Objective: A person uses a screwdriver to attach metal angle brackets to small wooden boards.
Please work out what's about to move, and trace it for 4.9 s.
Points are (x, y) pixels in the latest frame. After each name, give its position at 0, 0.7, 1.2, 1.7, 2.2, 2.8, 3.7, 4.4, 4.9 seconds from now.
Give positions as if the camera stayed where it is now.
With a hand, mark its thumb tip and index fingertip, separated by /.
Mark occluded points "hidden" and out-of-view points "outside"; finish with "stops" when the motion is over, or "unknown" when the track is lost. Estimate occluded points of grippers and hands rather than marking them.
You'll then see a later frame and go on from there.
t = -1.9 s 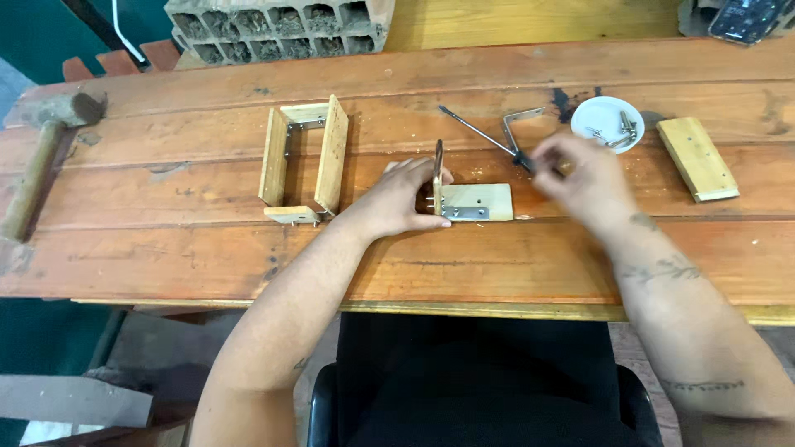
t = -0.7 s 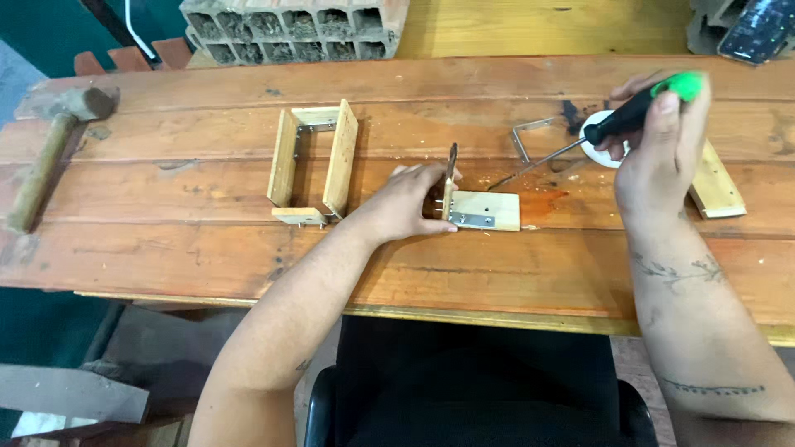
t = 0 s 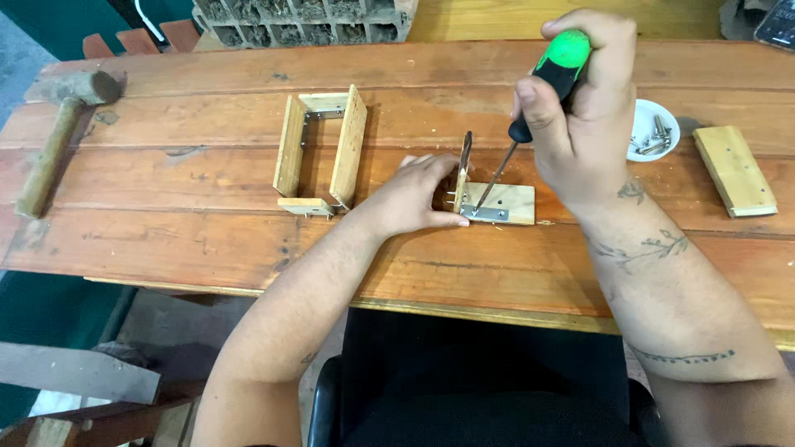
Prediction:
green and black screwdriver: (520, 132) (505, 149) (503, 142) (504, 149) (501, 150) (500, 149) (506, 150) (514, 137) (508, 139)
small wooden board with angle bracket: (463, 173) (464, 173) (466, 175) (464, 178) (465, 189) (460, 183) (467, 178) stops
left hand: (466, 227)/(466, 167) (466, 225)/(467, 165) (470, 225)/(465, 176) (465, 227)/(468, 179) (470, 227)/(472, 188) (474, 229)/(471, 183) (478, 226)/(478, 185) (477, 224)/(476, 183) (478, 225)/(472, 180)
right hand: (530, 76)/(554, 35) (498, 97)/(512, 61) (496, 67)/(483, 86) (520, 75)/(488, 62) (508, 73)/(478, 72) (510, 76)/(485, 72) (509, 48)/(506, 78) (574, 5)/(518, 63) (564, 27)/(483, 54)

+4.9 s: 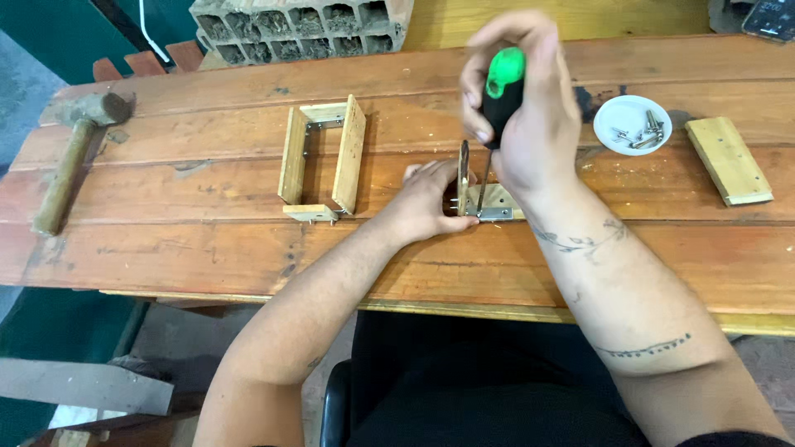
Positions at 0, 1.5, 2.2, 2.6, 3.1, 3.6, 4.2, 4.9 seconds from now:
green and black screwdriver: (492, 139) (565, 116) (533, 151) stops
small wooden board with angle bracket: (463, 178) (461, 177) (461, 178) (463, 177) (458, 177) (439, 157) stops
small plain wooden board with holes: (498, 201) (498, 201) (498, 201) (498, 201) (498, 201) (498, 201) (567, 190) (733, 147)
left hand: (476, 224)/(469, 182) (474, 222)/(471, 185) (472, 231)/(471, 177) (472, 229)/(471, 173) (474, 231)/(474, 175) (467, 211)/(460, 156) (469, 207)/(459, 149) (469, 210)/(453, 153)
right hand: (538, 34)/(467, 62) (610, 123)/(637, 94) (480, 217)/(479, 207) (479, 214)/(484, 207) (542, 189)/(537, 171) (532, 191)/(535, 169) (573, 227)/(590, 195) (711, 168)/(746, 163)

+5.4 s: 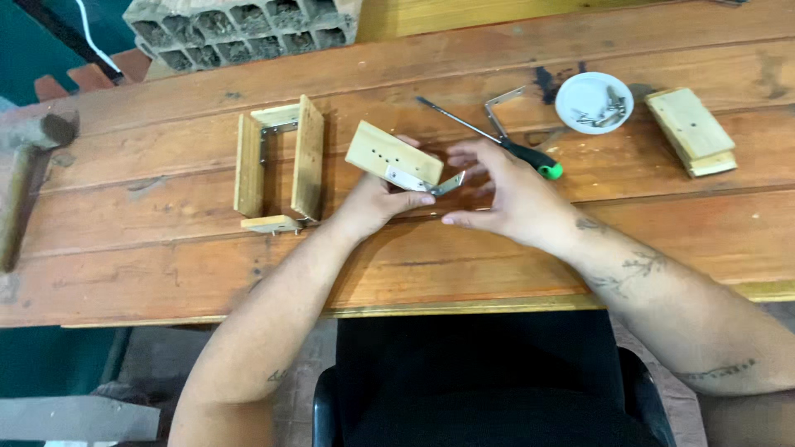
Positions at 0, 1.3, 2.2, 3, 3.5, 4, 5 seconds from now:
green and black screwdriver: (497, 140) (497, 140) (532, 127) (501, 126) (485, 125) (488, 117) (474, 126)
small wooden board with angle bracket: (394, 159) (442, 198) stops
left hand: (440, 204)/(424, 149) (437, 222)/(433, 184) stops
right hand: (447, 223)/(454, 147) (529, 179)/(530, 144) (610, 13)/(600, 8) (546, 34)/(534, 21) (496, 30)/(479, 49) (547, 0)/(496, 14) (503, 47)/(486, 37)

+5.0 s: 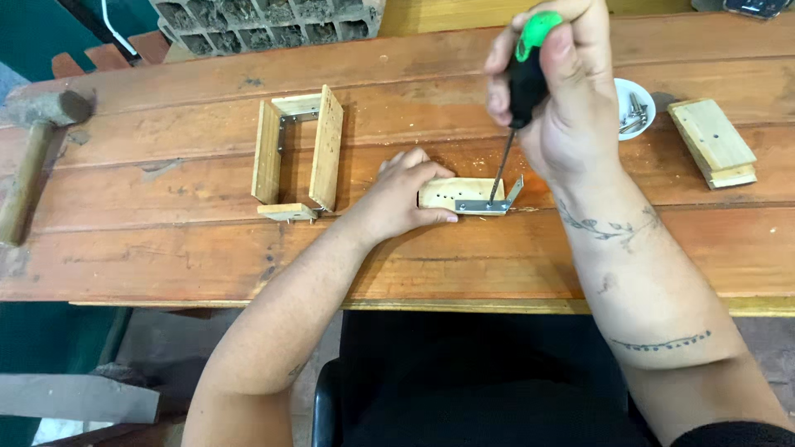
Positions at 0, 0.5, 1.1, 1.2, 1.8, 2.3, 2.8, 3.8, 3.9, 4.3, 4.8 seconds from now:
green and black screwdriver: (517, 120) (524, 120) (527, 114) (529, 110) (539, 112) (539, 112) (537, 118) (530, 116) (533, 118) (537, 112) (546, 110)
right hand: (559, 40)/(535, 31) (557, 50)/(569, 34) (574, 23)/(552, 34) (589, 11)/(554, 28) outside/(550, 32) outside/(545, 29) (613, 3)/(559, 21) outside/(555, 19) outside/(538, 27) outside/(592, 12) (589, 14)/(601, 17)

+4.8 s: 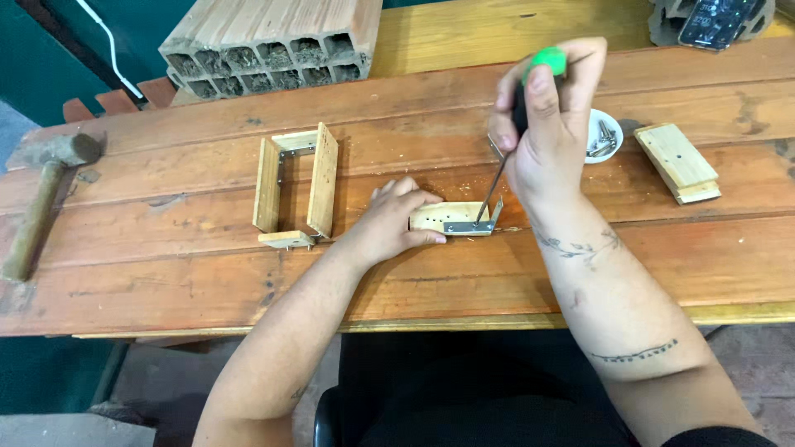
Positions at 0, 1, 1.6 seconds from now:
right hand: (539, 62)/(553, 63) (537, 64)/(491, 45) (556, 59)/(518, 65)

